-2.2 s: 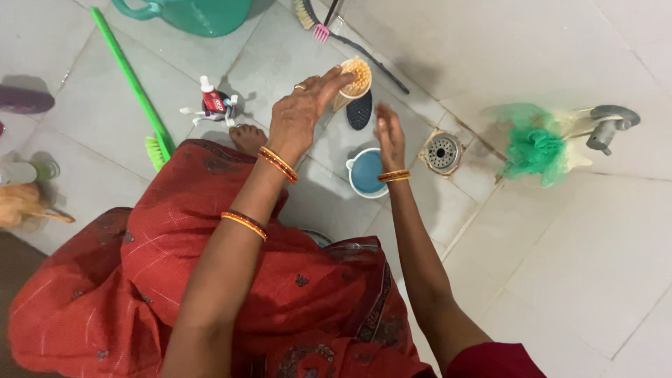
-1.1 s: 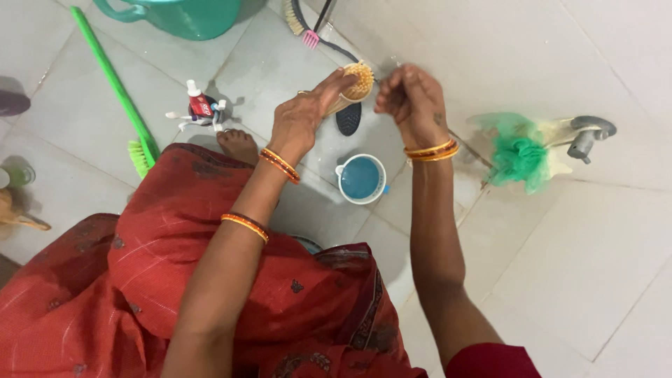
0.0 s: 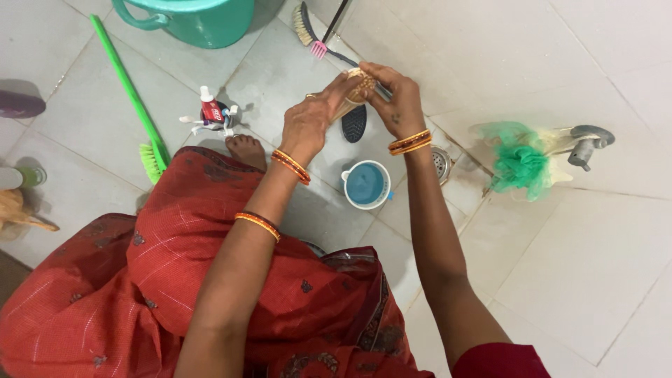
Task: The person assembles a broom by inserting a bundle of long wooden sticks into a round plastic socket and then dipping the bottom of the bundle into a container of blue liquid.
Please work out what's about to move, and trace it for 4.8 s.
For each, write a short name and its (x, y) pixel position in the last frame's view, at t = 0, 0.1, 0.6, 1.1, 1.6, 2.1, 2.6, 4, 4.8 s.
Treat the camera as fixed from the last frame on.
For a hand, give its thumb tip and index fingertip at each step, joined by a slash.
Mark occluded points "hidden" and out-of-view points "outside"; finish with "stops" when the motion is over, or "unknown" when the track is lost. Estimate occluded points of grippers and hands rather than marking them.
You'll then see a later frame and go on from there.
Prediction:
beige stick broom with plastic ring: (354, 90) (354, 88) (359, 79) (349, 74) (350, 75) (352, 75) (356, 84) (358, 89) (355, 96)
left hand: (316, 116)/(353, 75) (318, 113)/(354, 74) (320, 110)/(360, 81) (321, 103)/(352, 75) (329, 104)/(351, 73) (330, 102)/(355, 76) (322, 106)/(356, 78) (330, 111)/(358, 92) (329, 108)/(357, 78)
right hand: (364, 91)/(363, 64) (365, 88)/(366, 58) (370, 84)/(372, 52) (375, 85)/(384, 58) (339, 109)/(349, 108) (342, 109)/(358, 95) (338, 100)/(358, 87) (381, 104)/(365, 63) (374, 92)/(372, 74)

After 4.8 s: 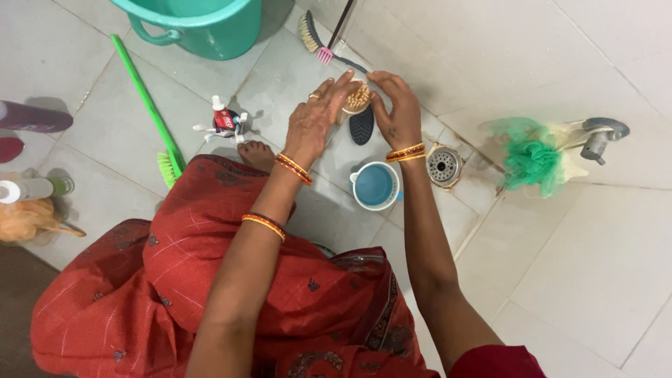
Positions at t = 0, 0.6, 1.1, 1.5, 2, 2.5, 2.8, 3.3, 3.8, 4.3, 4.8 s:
beige stick broom with plastic ring: (355, 99) (349, 100) (333, 93) (335, 84) (329, 84) (322, 75) (317, 75) (302, 73) (300, 73) (300, 73) (302, 80)
left hand: (330, 112)/(355, 81) (315, 95)/(313, 49) (311, 99)/(328, 67) (315, 97)/(327, 58) (309, 96)/(325, 60) (295, 98)/(315, 60) (297, 95)/(310, 59) (288, 91)/(291, 52) (289, 89)/(288, 52) (294, 90)/(290, 52) (288, 91)/(295, 59)
right hand: (374, 94)/(370, 76) (357, 102)/(354, 69) (343, 94)/(347, 60) (324, 103)/(345, 45) (314, 106)/(339, 52) (323, 114)/(330, 105) (322, 102)/(328, 104) (316, 98)/(320, 91) (309, 84)/(316, 50) (310, 87)/(318, 57) (301, 91)/(313, 48)

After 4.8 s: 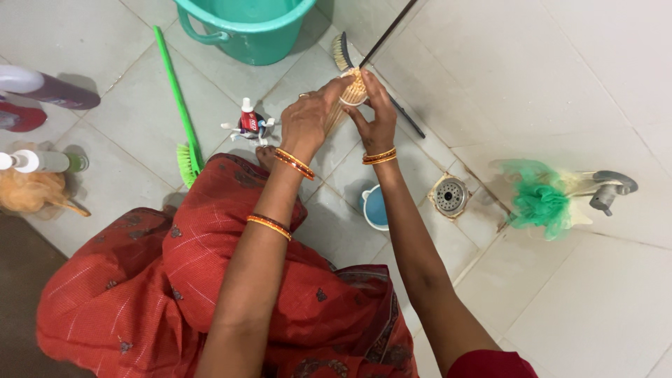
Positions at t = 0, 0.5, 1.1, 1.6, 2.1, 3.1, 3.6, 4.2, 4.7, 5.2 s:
beige stick broom with plastic ring: (348, 96) (344, 102) (349, 95) (350, 92) (358, 100) (369, 114) (371, 117) (373, 103) (376, 106) (368, 116)
left hand: (333, 103)/(346, 75) (333, 101)/(336, 94) (334, 111)/(344, 82) (334, 107)/(342, 81) (331, 109)/(352, 90) (323, 100)/(353, 65) (342, 107)/(364, 81) (337, 123)/(375, 95) (337, 128)/(378, 100) (341, 121)/(362, 90)
right hand: (342, 106)/(364, 69) (353, 99)/(359, 81) (331, 126)/(356, 90) (332, 118)/(349, 96) (334, 119)/(341, 114) (342, 128)/(358, 114) (347, 128)/(354, 116) (379, 126)/(401, 98) (389, 117)/(406, 92) (381, 117)/(386, 92)

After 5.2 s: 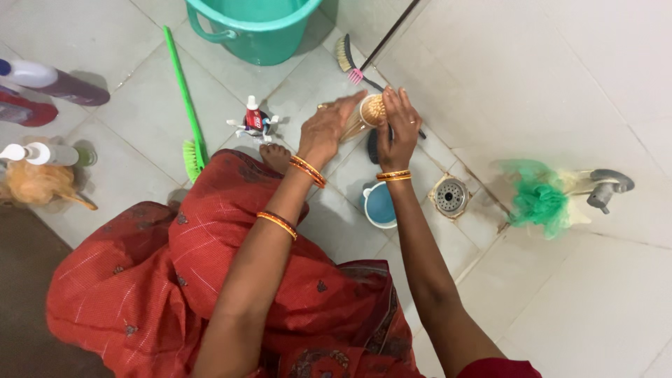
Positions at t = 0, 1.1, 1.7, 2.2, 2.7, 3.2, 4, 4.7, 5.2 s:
beige stick broom with plastic ring: (368, 113) (357, 131) (355, 126) (357, 113) (358, 108) (355, 105) (365, 115) (375, 116) (371, 124)
left hand: (341, 119)/(362, 88) (331, 130)/(356, 105) (333, 128)/(356, 101) (334, 119)/(361, 85) (337, 118)/(359, 80) (333, 115)/(354, 75) (341, 130)/(374, 93) (351, 131)/(383, 96) (361, 126)/(376, 103)
right hand: (381, 114)/(385, 90) (350, 81)/(356, 57) (353, 73)/(354, 52) (396, 75)/(404, 56) (352, 134)/(359, 132) (351, 126)/(357, 127) (391, 181)/(395, 177) (407, 164)/(405, 174) (386, 101)/(378, 114)

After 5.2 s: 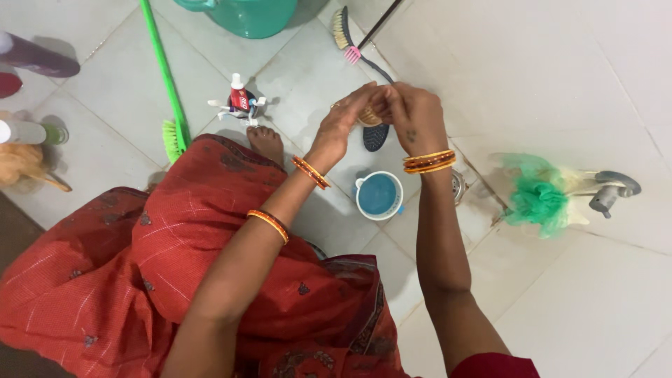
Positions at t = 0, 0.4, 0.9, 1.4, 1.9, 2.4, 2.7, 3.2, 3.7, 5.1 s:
beige stick broom with plastic ring: (371, 110) (369, 107) (370, 103) (368, 105) (363, 109) (359, 109) (362, 109) (363, 98) (370, 96) (358, 108)
left hand: (360, 113)/(378, 88) (356, 110)/(372, 83) (349, 107)/(375, 92) (349, 97)/(378, 85) (346, 98)/(367, 85) (345, 103)/(360, 87) (346, 105)/(364, 92) (338, 104)/(359, 82) (344, 97)/(369, 81) (344, 108)/(358, 86)
right hand: (389, 86)/(379, 101) (390, 81)/(378, 84) (389, 159)/(392, 155) (388, 164)/(382, 168) (375, 75)/(373, 87) (381, 67)/(374, 87) (388, 63)/(373, 79) (390, 165)/(384, 166) (383, 165)/(383, 171) (363, 114)/(368, 82)

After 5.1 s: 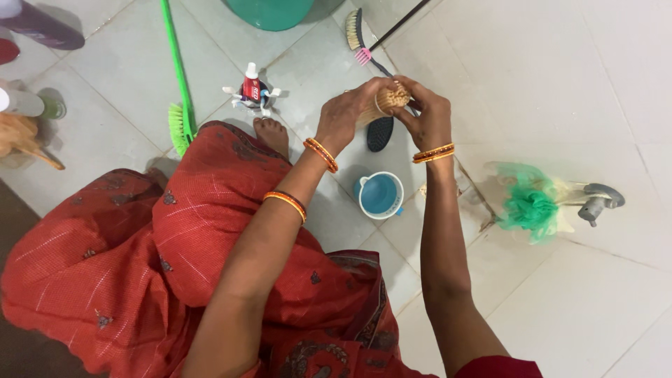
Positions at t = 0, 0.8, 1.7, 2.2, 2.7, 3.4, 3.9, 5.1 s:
beige stick broom with plastic ring: (385, 102) (380, 103) (388, 98) (391, 103) (392, 103) (391, 104) (392, 102) (523, 59)
left hand: (371, 101)/(389, 81) (335, 62)/(353, 42) (338, 64)/(353, 39) (345, 78)/(359, 49) (345, 85)/(358, 51) (347, 79)/(359, 51) (350, 80)/(364, 53) (398, 120)/(417, 117)
right hand: (388, 109)/(397, 77) (366, 114)/(409, 62) (366, 106)/(376, 91) (363, 101)/(374, 91) (365, 103)/(391, 85) (364, 107)/(380, 92) (365, 105)/(388, 87) (459, 80)/(455, 76)

